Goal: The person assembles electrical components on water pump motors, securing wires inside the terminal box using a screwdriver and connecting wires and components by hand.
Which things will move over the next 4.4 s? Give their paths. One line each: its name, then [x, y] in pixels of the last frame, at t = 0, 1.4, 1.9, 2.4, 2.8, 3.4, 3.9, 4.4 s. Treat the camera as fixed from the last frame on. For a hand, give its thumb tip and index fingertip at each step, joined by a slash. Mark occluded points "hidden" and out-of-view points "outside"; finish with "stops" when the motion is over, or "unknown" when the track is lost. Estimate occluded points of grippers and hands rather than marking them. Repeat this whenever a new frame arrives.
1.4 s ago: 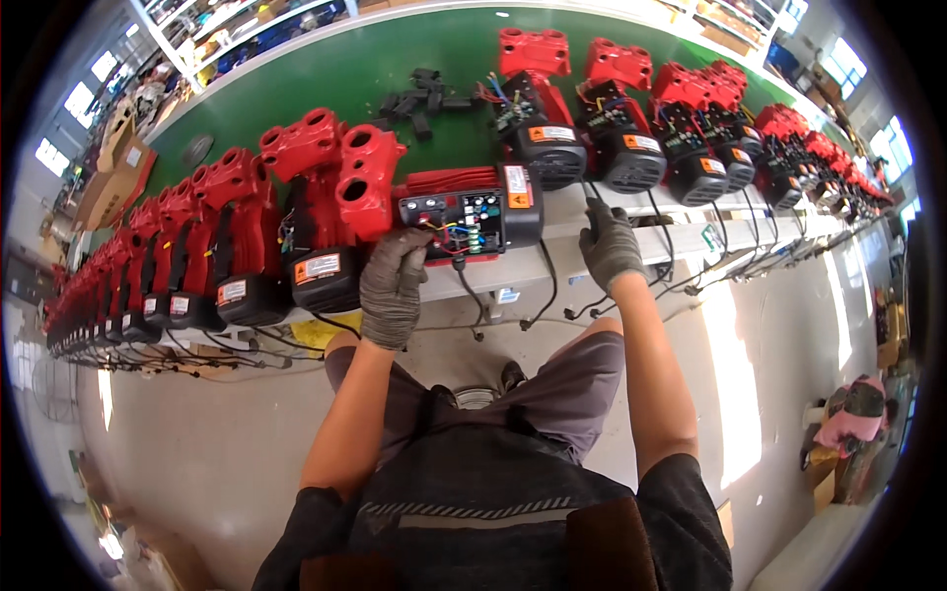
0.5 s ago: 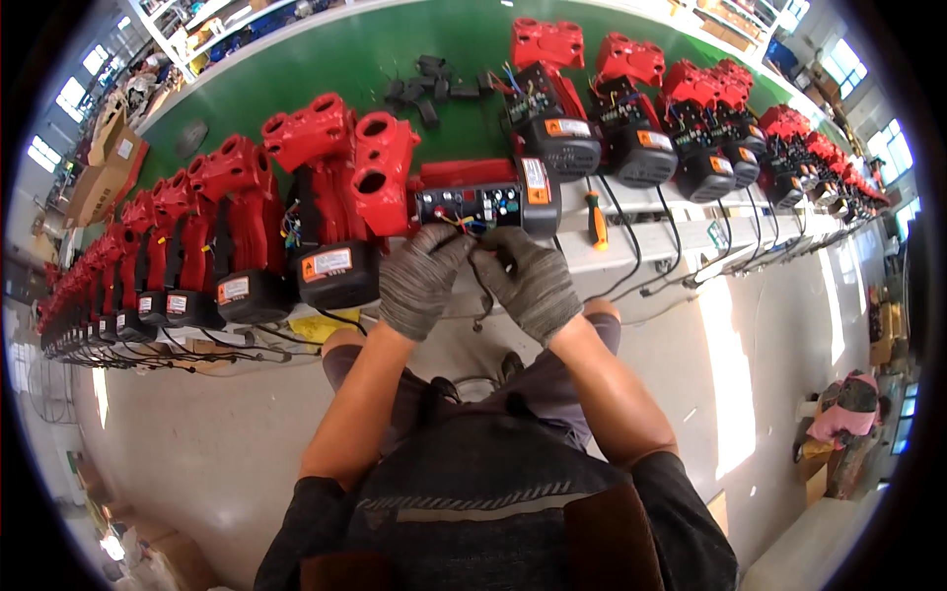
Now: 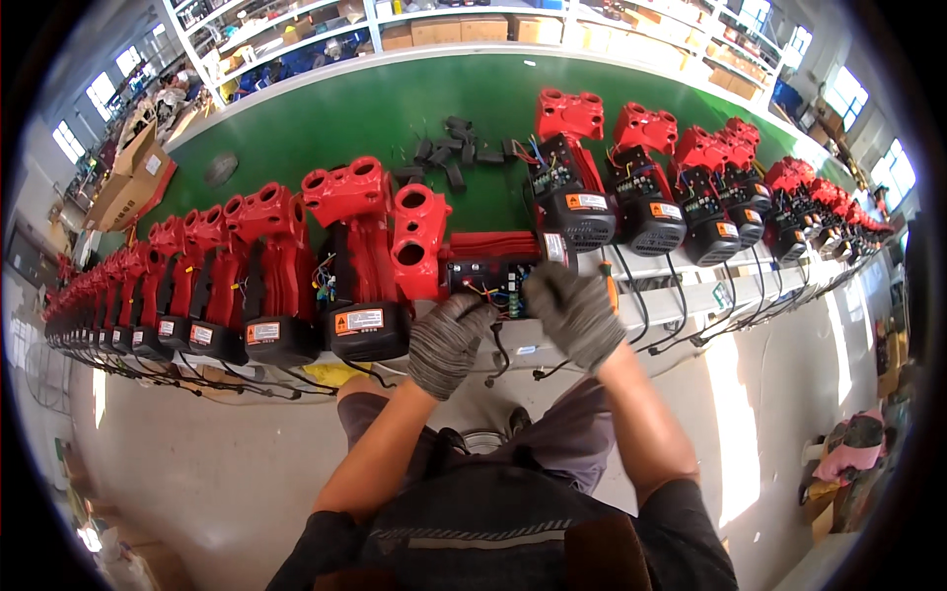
black cylindrical capacitor with leads: hidden [527, 377] [494, 388] [500, 374] [498, 387] [478, 376] [469, 379] [473, 365]
left hand: [482, 323]/[496, 308] [489, 305]/[487, 298] [493, 306]/[494, 302] [486, 303]/[486, 299] [488, 308]/[489, 304] [483, 314]/[486, 308] [486, 319]/[491, 313] [477, 320]/[488, 314]
right hand: [531, 280]/[536, 274] [540, 362]/[513, 357] [506, 362]/[480, 385] [494, 378]/[495, 361] [504, 376]/[502, 369] [495, 353]/[493, 348] [511, 361]/[505, 354] [518, 334]/[498, 323]

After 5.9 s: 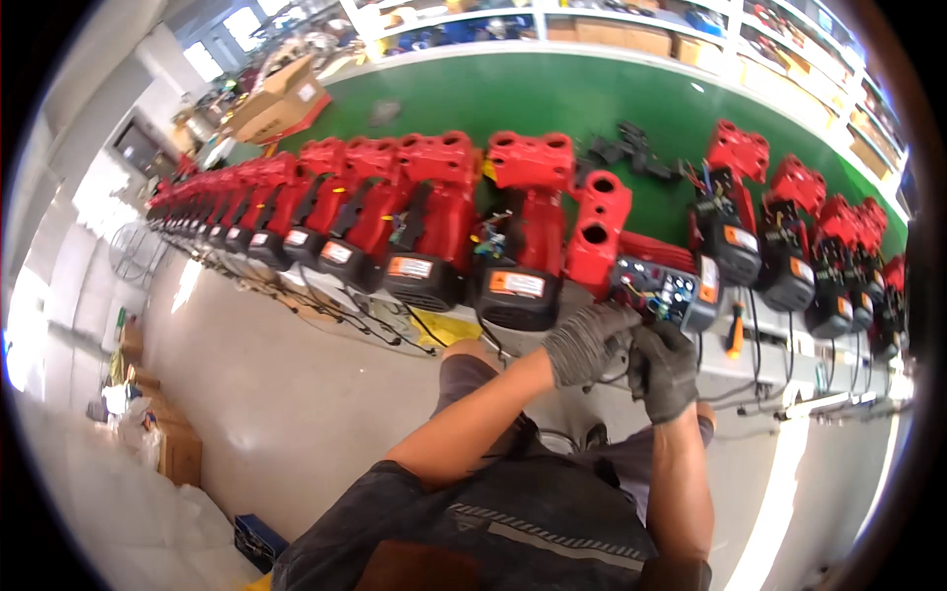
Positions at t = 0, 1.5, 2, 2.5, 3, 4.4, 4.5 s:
left hand: [618, 335]/[637, 314] [613, 321]/[619, 317] [617, 319]/[622, 315] [617, 321]/[624, 314] [615, 320]/[621, 317] [618, 312]/[627, 300] [618, 312]/[627, 300]
right hand: [639, 326]/[635, 334] [638, 334]/[644, 318] [635, 330]/[620, 345] [629, 335]/[632, 326] [640, 342]/[638, 319] stops

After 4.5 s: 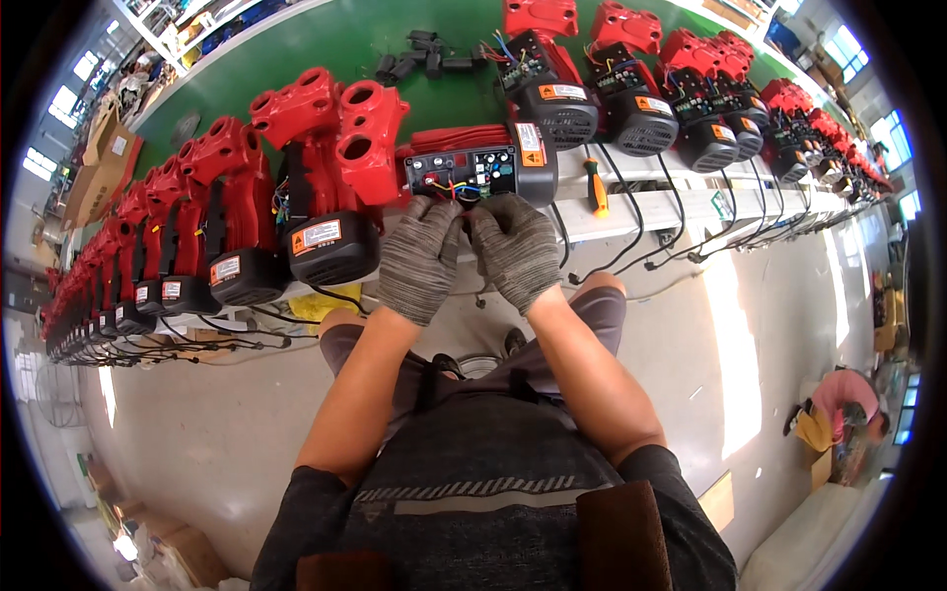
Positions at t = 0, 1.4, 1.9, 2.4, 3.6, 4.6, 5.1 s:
orange and green screwdriver: [595, 182] [670, 296] [584, 273] hidden hidden hidden hidden
left hand: [454, 222]/[458, 205] [459, 209]/[455, 195] [460, 210]/[456, 195] [420, 216]/[421, 189] [382, 209]/[386, 180] [389, 232]/[387, 199] [397, 233]/[396, 202]
right hand: [480, 212]/[478, 216] [701, 346]/[760, 330] [596, 314]/[655, 295] [505, 351]/[475, 313] [477, 356]/[487, 305] [403, 329]/[428, 312] [412, 333]/[438, 298]

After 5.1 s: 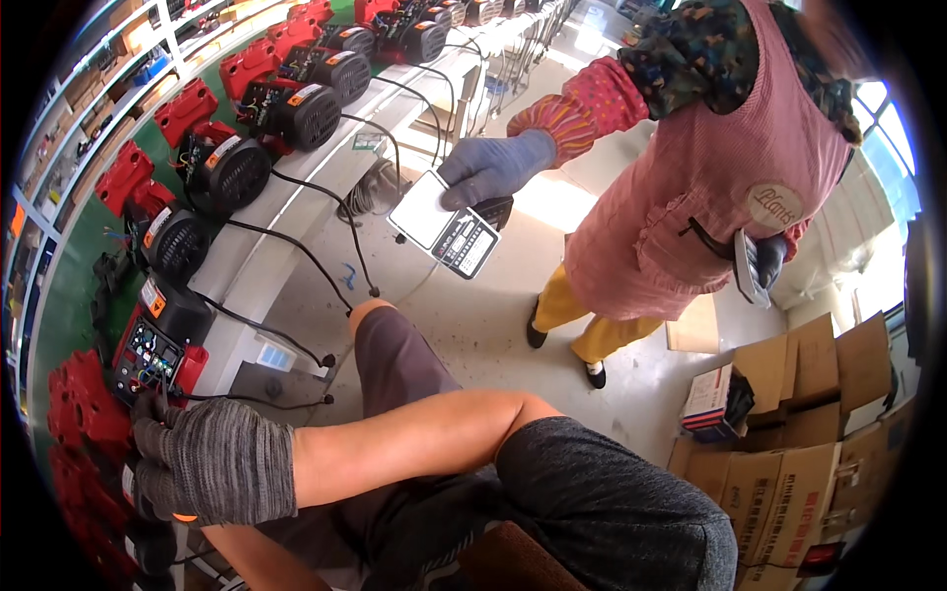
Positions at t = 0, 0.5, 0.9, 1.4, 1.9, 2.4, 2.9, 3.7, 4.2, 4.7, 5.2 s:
orange and green screwdriver: hidden [193, 467] [192, 398] [157, 424] [146, 447] hidden hidden [500, 341] [420, 306] [392, 296] [391, 283]
left hand: [166, 428]/[150, 408] [169, 392]/[155, 378] [173, 376]/[167, 369] [177, 381]/[171, 374] [180, 398]/[169, 382] [152, 391]/[153, 376] [153, 401]/[145, 388] [154, 398]/[149, 389] [153, 390]/[146, 382] stops
right hand: [172, 493]/[158, 459] [201, 495]/[166, 430] [230, 435]/[209, 403] [203, 437]/[155, 441] [175, 462]/[134, 440] [191, 474]/[160, 449] [186, 474]/[158, 450] [460, 365]/[467, 348] [390, 229]/[393, 237] [362, 214]/[363, 224] [365, 204]/[368, 211]

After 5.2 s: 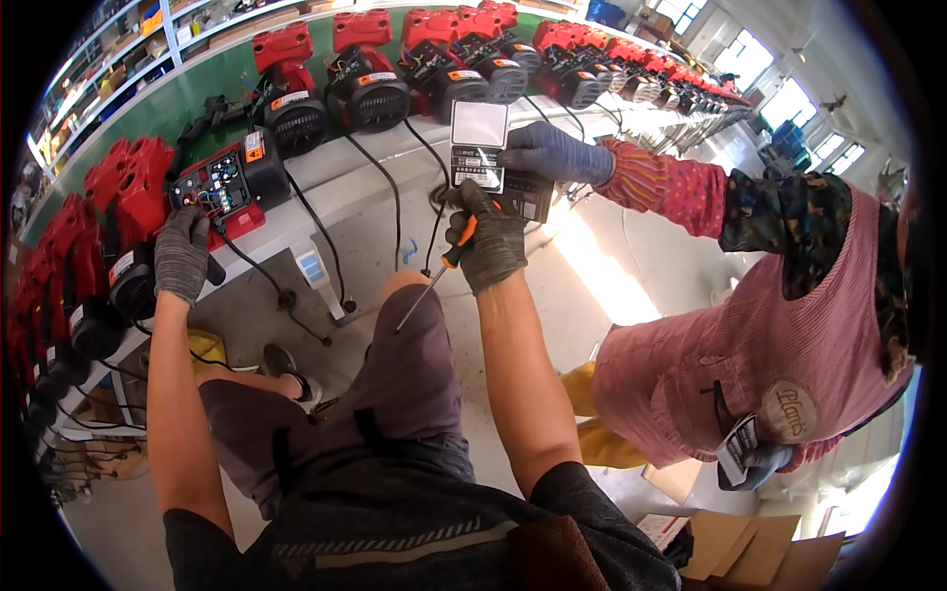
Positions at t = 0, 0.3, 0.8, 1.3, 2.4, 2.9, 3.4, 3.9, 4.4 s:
orange and green screwdriver: [451, 256] [454, 255] [456, 252] [461, 249] [422, 208] [366, 155] [237, 184] [232, 199] [218, 207]
black cylindrical capacitor with leads: [213, 270] [213, 270] [210, 269] [208, 266] [214, 259] [232, 255] hidden hidden hidden
left hand: [202, 218]/[200, 211] [202, 220]/[201, 213] [199, 223]/[198, 213] [196, 223]/[196, 216] [204, 222]/[205, 215] [224, 222]/[222, 210] [222, 220]/[221, 210] [227, 214]/[227, 208] [227, 215]/[227, 208]
right hand: [467, 181]/[466, 190] [470, 181]/[470, 191] [474, 182]/[472, 189] [477, 186]/[473, 191] [397, 200]/[413, 186] [399, 143]/[433, 112] [252, 192]/[280, 150] [244, 207]/[268, 168] [231, 232]/[240, 184]

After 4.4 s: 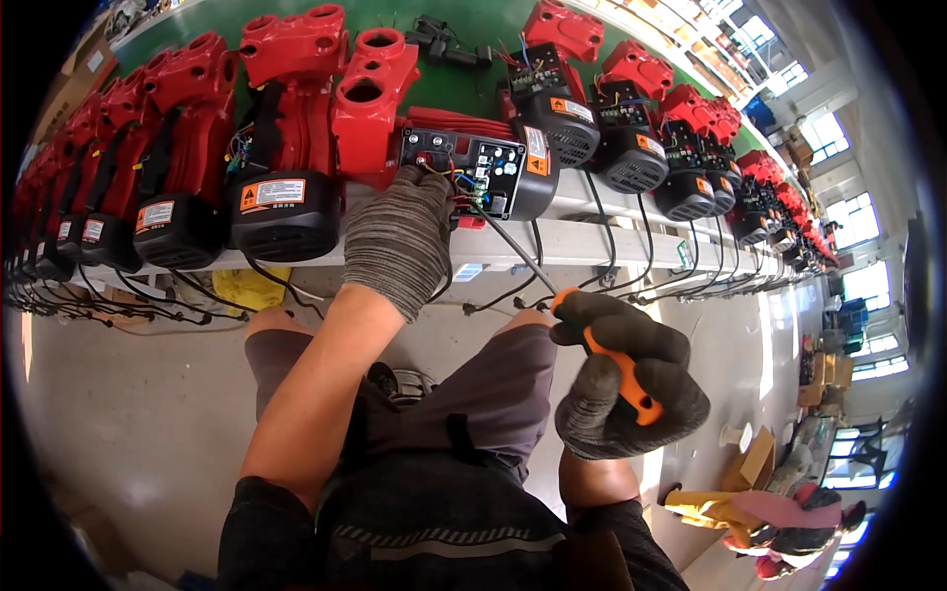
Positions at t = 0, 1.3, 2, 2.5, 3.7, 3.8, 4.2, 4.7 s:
orange and green screwdriver: [570, 309] [542, 320] [544, 309] [552, 305] [537, 305] [534, 309] [543, 303] [543, 306]
left hand: [439, 201]/[440, 190] [436, 201]/[438, 185] [448, 198]/[444, 186] [449, 197]/[445, 188] [459, 205]/[454, 195] [455, 205]/[451, 192] [447, 208]/[448, 199] [445, 197]/[446, 186]
right hand: [589, 373]/[660, 352] [554, 390]/[552, 357] [546, 387]/[532, 363] [560, 372]/[553, 346] [530, 384]/[531, 350] [540, 382]/[526, 360] [559, 383]/[540, 361] [544, 387]/[534, 366]

